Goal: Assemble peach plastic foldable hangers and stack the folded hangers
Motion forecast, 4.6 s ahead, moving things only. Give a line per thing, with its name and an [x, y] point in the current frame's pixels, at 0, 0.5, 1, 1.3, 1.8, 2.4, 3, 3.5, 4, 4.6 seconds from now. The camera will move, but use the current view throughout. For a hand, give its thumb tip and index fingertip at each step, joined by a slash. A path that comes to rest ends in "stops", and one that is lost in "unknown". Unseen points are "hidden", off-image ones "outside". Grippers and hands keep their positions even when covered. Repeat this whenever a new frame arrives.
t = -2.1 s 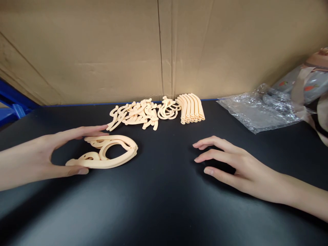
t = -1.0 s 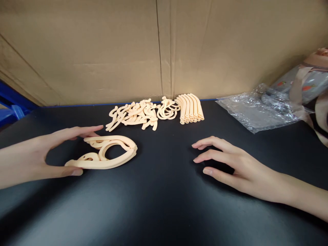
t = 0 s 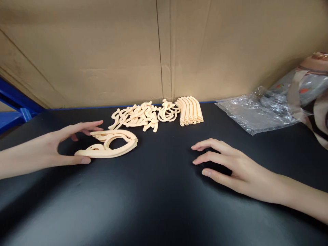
notched peach hanger end piece: hidden hidden hidden [138, 114] [148, 102] [185, 165] stops
notched peach hanger end piece: hidden hidden hidden hidden hidden hidden [134, 123] [139, 120] [177, 146] [187, 158]
left hand: [93, 153]/[101, 123] [119, 115]/[111, 120] [141, 117]/[134, 118] [139, 113]/[134, 114] [153, 103]/[143, 115] [177, 179]/[161, 195] [138, 125]/[136, 126] [144, 122]/[140, 123] [180, 155]/[167, 164] [192, 161]/[177, 179]
right hand: [205, 172]/[196, 167] [207, 173]/[197, 170] [207, 173]/[197, 169] [207, 172]/[197, 169] [207, 169]/[197, 143] [205, 169]/[191, 158] [204, 169]/[192, 160] [205, 170]/[192, 160] [206, 170]/[193, 161] [206, 169]/[197, 154]

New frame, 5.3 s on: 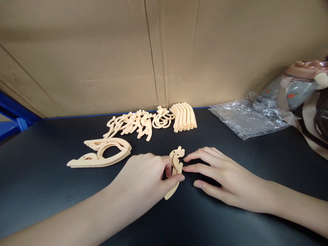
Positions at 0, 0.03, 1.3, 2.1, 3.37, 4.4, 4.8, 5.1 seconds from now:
notched peach hanger end piece: [179, 171] [179, 171] [180, 178] stops
peach hanger hook: hidden hidden [164, 118] [161, 107] [157, 166] [152, 171] stops
left hand: [181, 174]/[165, 183] [181, 176]/[166, 185] [161, 121]/[159, 125] [152, 112]/[158, 116] [161, 180]/[158, 183] [148, 182]/[143, 195] [139, 183]/[138, 194] [140, 187]/[135, 202]
right hand: [197, 183]/[183, 173] [197, 183]/[183, 173] [200, 184]/[186, 177] [200, 185]/[185, 176] [198, 184]/[185, 177] [202, 137]/[196, 128] [192, 111]/[195, 110] [191, 113]/[194, 111]

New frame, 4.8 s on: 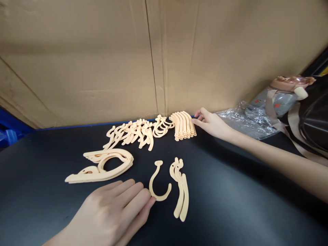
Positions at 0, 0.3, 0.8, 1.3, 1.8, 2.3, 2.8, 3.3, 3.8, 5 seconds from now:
curved peach hanger arm: [192, 122] [192, 120] [197, 121] [195, 122] [197, 127] [197, 127] [197, 127] [197, 127] [197, 127] [202, 125]
curved peach hanger arm: hidden hidden hidden hidden [192, 123] [192, 122] [195, 121] [202, 117] [203, 124] [206, 123]
left hand: [149, 196]/[147, 208] [150, 200]/[144, 217] [151, 200]/[149, 214] [148, 202]/[147, 214] [149, 199]/[146, 212] [148, 200]/[147, 210] [148, 201]/[147, 210] [148, 201]/[147, 211] [148, 202]/[147, 211] [148, 200]/[150, 206]
right hand: [192, 120]/[194, 119] [191, 121]/[193, 120] [199, 123]/[198, 119] [198, 123]/[195, 123] [191, 123]/[197, 128] [191, 124]/[200, 130] [197, 122]/[203, 130] [204, 120]/[213, 125] [201, 122]/[206, 123] [201, 117]/[200, 119]

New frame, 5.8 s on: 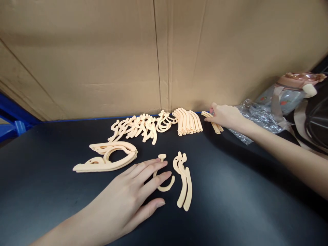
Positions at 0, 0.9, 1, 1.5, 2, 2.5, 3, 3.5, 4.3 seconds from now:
notched peach hanger end piece: [183, 180] [183, 180] [183, 180] [183, 180] [193, 189] [194, 194] stops
notched peach hanger end piece: [189, 180] [189, 180] [189, 180] [189, 180] [199, 189] [201, 193] stops
peach hanger hook: [160, 174] [165, 180] [165, 180] [170, 187] [173, 207] [169, 212] [169, 212] [171, 211] [171, 139]
curved peach hanger arm: [212, 121] [209, 120] [209, 120] [180, 131] [171, 157] [169, 162] [166, 158] [170, 157] [174, 176]
curved peach hanger arm: [215, 120] [212, 118] [212, 118] [182, 127] [171, 153] [171, 157] [169, 154] [173, 153] [173, 153]
left hand: [161, 194]/[172, 176] [164, 203]/[173, 184] [163, 203]/[173, 185] [166, 216]/[178, 195] [172, 232]/[191, 210] [156, 185]/[165, 175] [151, 178]/[160, 175] [151, 170]/[159, 162] [151, 179]/[157, 169]
right hand: [206, 118]/[212, 114] [207, 118]/[208, 111] [207, 116]/[211, 109] [190, 132]/[189, 122] [177, 157]/[173, 149] [185, 167]/[184, 174] [182, 159]/[181, 162] [178, 198]/[181, 199] [174, 143]/[177, 150]

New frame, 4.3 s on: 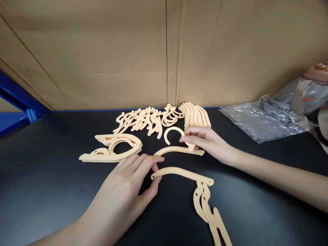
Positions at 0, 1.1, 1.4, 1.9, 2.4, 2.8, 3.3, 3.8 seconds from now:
notched peach hanger end piece: [208, 219] [208, 219] [221, 194] [217, 183] stops
notched peach hanger end piece: [218, 219] [218, 219] [231, 193] [227, 188] stops
peach hanger hook: [178, 133] [189, 175] [194, 192] [176, 140] [176, 131] [186, 140] [200, 146] [193, 150]
curved peach hanger arm: [182, 173] [174, 160] [143, 163] [160, 183] [163, 186] [156, 175] [160, 182] [162, 178]
left hand: [156, 173]/[162, 164] [152, 164]/[148, 168] [133, 146]/[143, 154] [161, 184]/[163, 190] [173, 192]/[157, 194] [178, 176]/[167, 191] [184, 190]/[171, 196] [190, 193]/[180, 190]
right hand: [181, 138]/[183, 145] outside [209, 192]/[216, 197] [180, 150]/[184, 155] [185, 138]/[179, 141] [191, 160]/[181, 145] [198, 176]/[191, 161] [197, 175]/[191, 161]

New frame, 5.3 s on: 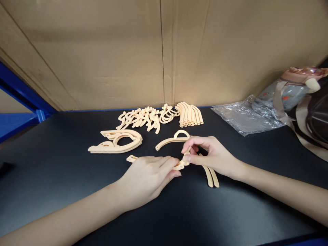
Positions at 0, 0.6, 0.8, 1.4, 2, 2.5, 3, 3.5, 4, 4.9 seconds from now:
peach hanger hook: [185, 136] [188, 134] [188, 134] [187, 135] [188, 136] [187, 137] [183, 145] [166, 136] [162, 133] [166, 137]
curved peach hanger arm: [156, 163] [155, 163] [155, 163] [154, 162] [154, 163] [155, 164] [157, 175] [147, 175] [142, 175] [141, 175]
curved peach hanger arm: [174, 139] [174, 139] [174, 139] [174, 139] [174, 139] [174, 139] [174, 139] [178, 141] [181, 143] [181, 152]
left hand: [181, 171]/[173, 173] [179, 167]/[175, 165] [178, 166]/[179, 159] [175, 167]/[177, 165] [174, 168]/[177, 166] [175, 168]/[173, 170] [173, 167]/[177, 161] [171, 159]/[173, 154] [167, 148]/[168, 149] [165, 144]/[172, 144]
right hand: [182, 159]/[185, 156] [181, 154]/[184, 157] [182, 151]/[185, 157] [183, 150]/[185, 160] [182, 155]/[180, 159] [181, 155]/[176, 157] [192, 140]/[183, 132] [186, 142]/[178, 139] [193, 136]/[187, 141] [181, 155]/[199, 153]

